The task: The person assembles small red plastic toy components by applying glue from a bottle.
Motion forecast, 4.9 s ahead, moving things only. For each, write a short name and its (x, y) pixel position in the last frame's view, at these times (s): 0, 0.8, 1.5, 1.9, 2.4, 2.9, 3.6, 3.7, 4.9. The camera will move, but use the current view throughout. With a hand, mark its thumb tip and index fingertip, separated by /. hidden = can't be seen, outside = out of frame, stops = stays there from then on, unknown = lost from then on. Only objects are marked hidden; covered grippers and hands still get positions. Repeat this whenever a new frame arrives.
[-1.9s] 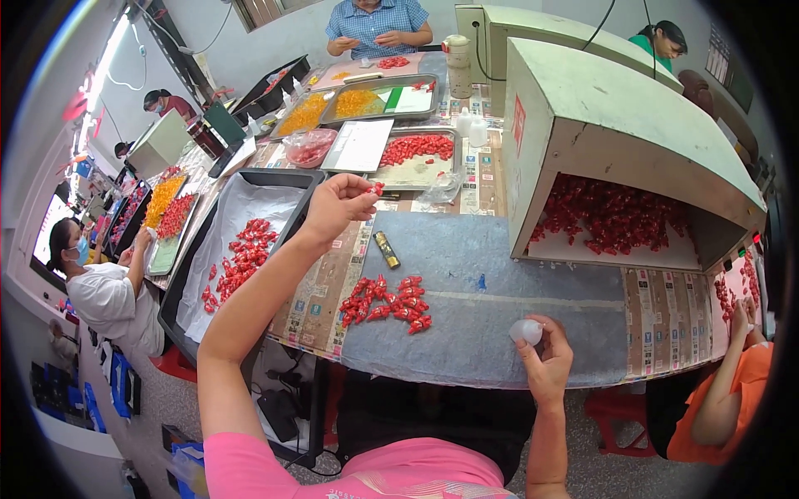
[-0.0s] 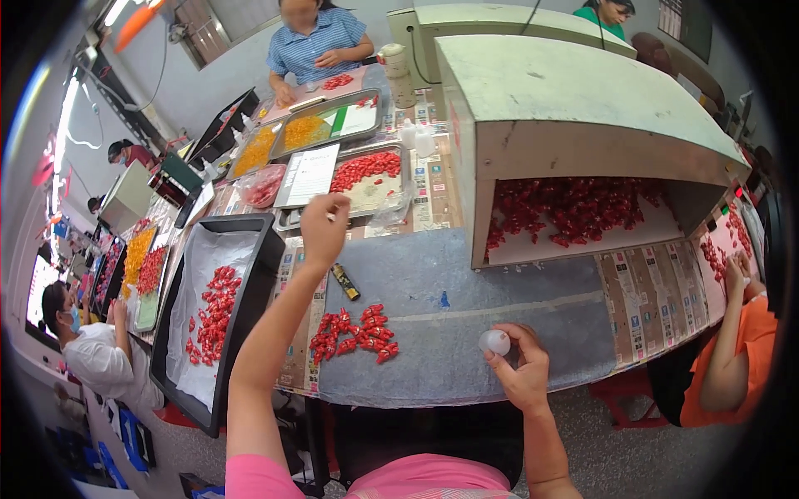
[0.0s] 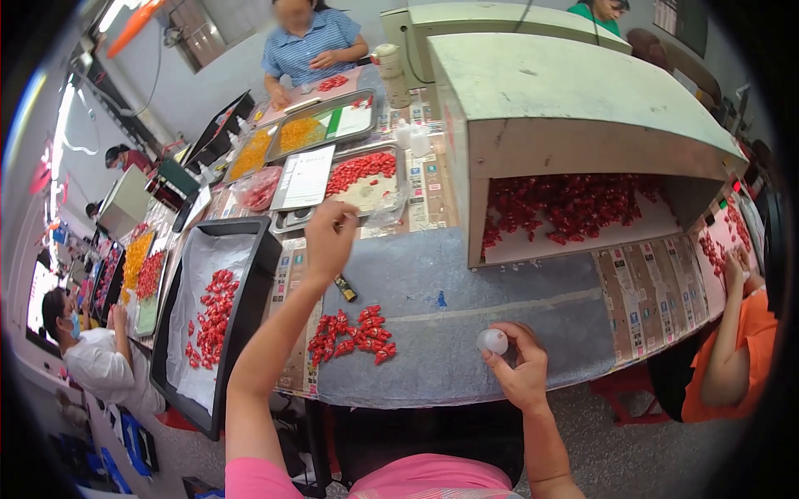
white plastic glue bottle: (492, 342) (496, 343) (498, 340) (517, 344) (495, 353) (478, 371) (490, 381) (492, 381) (495, 387)
red toy body with gold markings: hidden hidden hidden (451, 324) (416, 364) (424, 372) stops
left hand: (352, 217)/(354, 211) (524, 242)/(539, 220) (533, 222)/(539, 207) (448, 333)/(456, 310) (406, 372)/(420, 349) (416, 383)/(423, 354) (420, 380)/(428, 358) (421, 381)/(428, 360) (421, 385)/(427, 369)
right hand: (487, 354)/(497, 330) (488, 354)/(503, 330) (490, 351)/(504, 328) (511, 352)/(519, 324) (486, 362)/(496, 333) (467, 382)/(475, 349) (474, 397)/(491, 362) (476, 397)/(498, 363) (477, 403)/(497, 373)

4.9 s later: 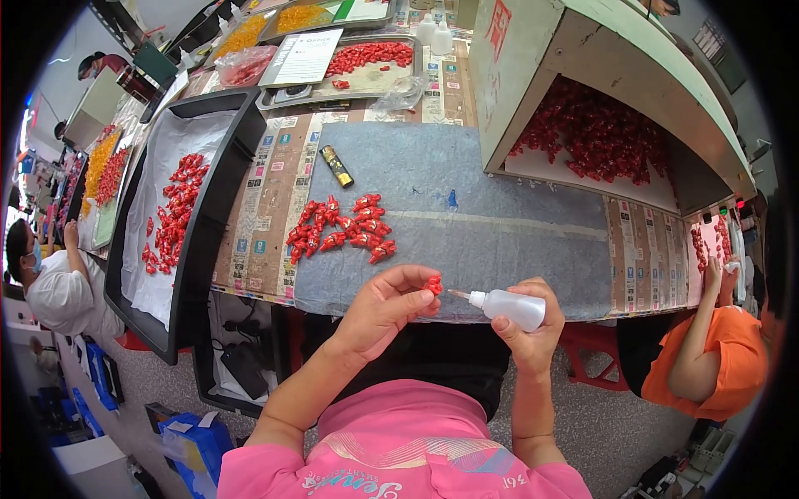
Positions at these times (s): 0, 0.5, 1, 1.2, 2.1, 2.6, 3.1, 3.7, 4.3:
white plastic glue bottle: (512, 308) (511, 308) (512, 308) (512, 310) (511, 313) (509, 315) (509, 312) (506, 311) (511, 289)
right hand: (492, 323)/(515, 293) (491, 322)/(513, 292) (492, 322)/(514, 292) (493, 321)/(513, 294) (491, 324)/(511, 297) (489, 327)/(510, 299) (488, 324)/(510, 296) (487, 324)/(508, 297) (490, 298)/(512, 276)

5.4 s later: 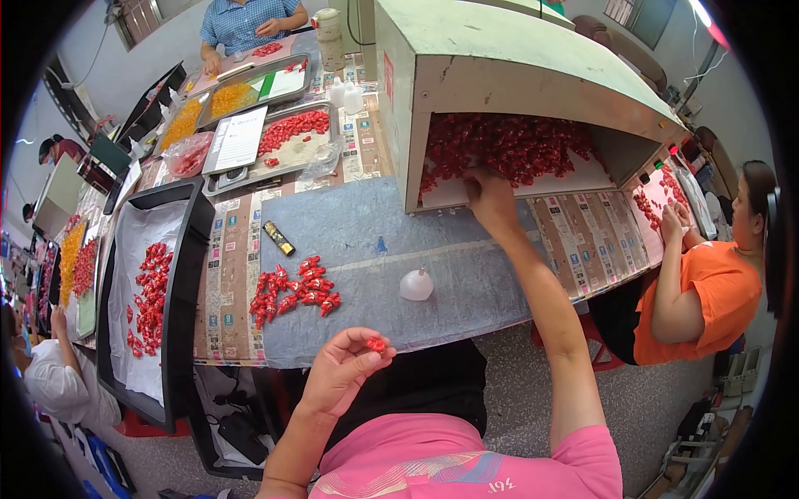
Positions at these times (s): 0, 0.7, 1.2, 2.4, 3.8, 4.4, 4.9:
red toy body with gold markings: (376, 344) (394, 346) (399, 353) (407, 357) stops
small red plastic toy part: hidden (414, 345) (408, 349) (414, 357) (416, 362) (415, 369) (415, 359)
left hand: (375, 357)/(374, 335) (396, 358)/(389, 339) (403, 363)/(392, 349) (403, 363)/(401, 359) (403, 367)/(400, 362) (404, 372)/(401, 370) (405, 369)/(401, 361)
right hand: (469, 185)/(468, 176) (425, 351)/(422, 339) (416, 358)/(415, 345) (422, 359)/(418, 352) (423, 367)/(423, 357) stops

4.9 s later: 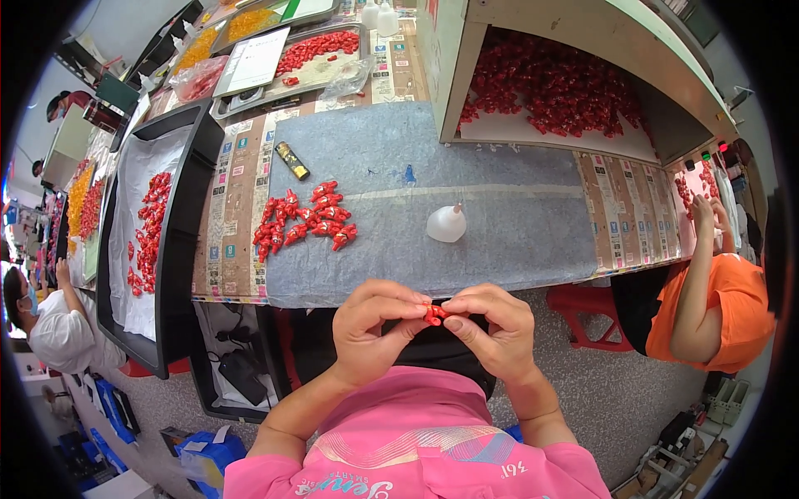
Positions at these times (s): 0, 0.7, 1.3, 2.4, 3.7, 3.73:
red toy body with gold markings: (432, 316) (431, 310) (413, 298) (429, 297) (443, 315) (443, 315)
small red plastic toy part: (441, 312) (441, 307) (504, 221) stops
small red plastic toy part: hidden hidden hidden (472, 276) (451, 312) (451, 313)
left hand: (426, 322)/(424, 313) (426, 319)/(422, 305) (412, 314)/(407, 291) (427, 311)/(425, 290) (434, 321)/(436, 311) (433, 322)/(435, 312)
right hand: (449, 321)/(449, 307) (453, 312)/(452, 302) (524, 206)/(521, 197) (479, 284)/(478, 272) (457, 318)/(460, 306) (456, 317)/(460, 307)

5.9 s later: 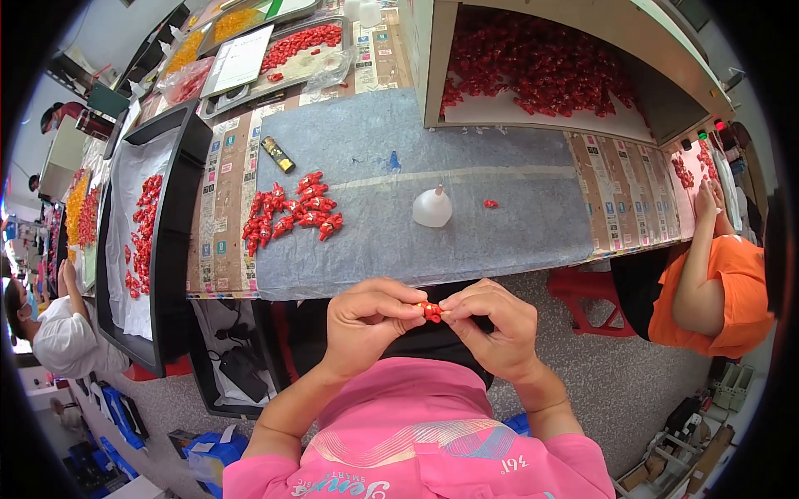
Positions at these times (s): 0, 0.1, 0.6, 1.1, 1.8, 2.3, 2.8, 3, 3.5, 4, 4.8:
left hand: (419, 321)/(420, 313) (419, 322)/(420, 314) (418, 321)/(420, 314) (420, 324)/(420, 306) (417, 323)/(416, 311) (426, 323)/(424, 314) (419, 311)/(419, 295) (423, 313)/(422, 300) (422, 323)/(421, 310) (424, 318)/(421, 305) (420, 325)/(418, 303)
right hand: (447, 316)/(458, 315) (448, 316)/(458, 315) (449, 319)/(456, 313) (448, 315)/(455, 306) (446, 319)/(447, 305) (448, 317)/(452, 308) (455, 310)/(456, 293) (454, 310)/(453, 296) (450, 320)/(451, 309) (453, 314)/(451, 300) (442, 320)/(443, 308)

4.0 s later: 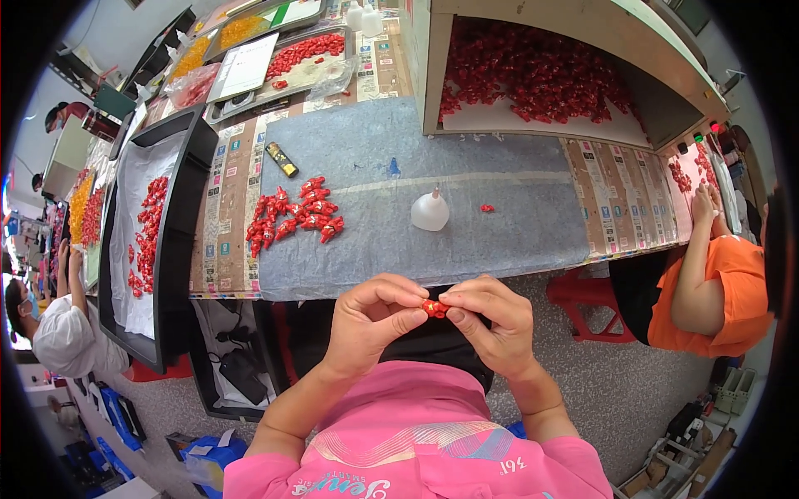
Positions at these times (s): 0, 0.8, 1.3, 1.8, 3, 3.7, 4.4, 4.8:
red toy body with gold markings: (433, 308) (421, 313) (423, 320) (423, 311) (428, 314) (413, 298) (312, 243) (312, 243)
small red plastic toy part: (443, 308) (431, 317) (433, 325) (435, 311) (437, 311) (425, 296) (321, 242) (321, 242)
left hand: (421, 318)/(418, 304) (417, 324)/(415, 303) (422, 331)/(418, 310) (416, 325)/(409, 310) (416, 314)/(417, 300) (400, 298)/(408, 283) (300, 247)/(297, 237) (320, 272)/(318, 265)
right hand: (450, 313)/(448, 299) (439, 320)/(439, 308) (439, 325)/(441, 317) (439, 320)/(442, 304) (443, 315)/(443, 303) (454, 295)/(450, 280) (517, 173)/(514, 159) (509, 106)/(502, 92)

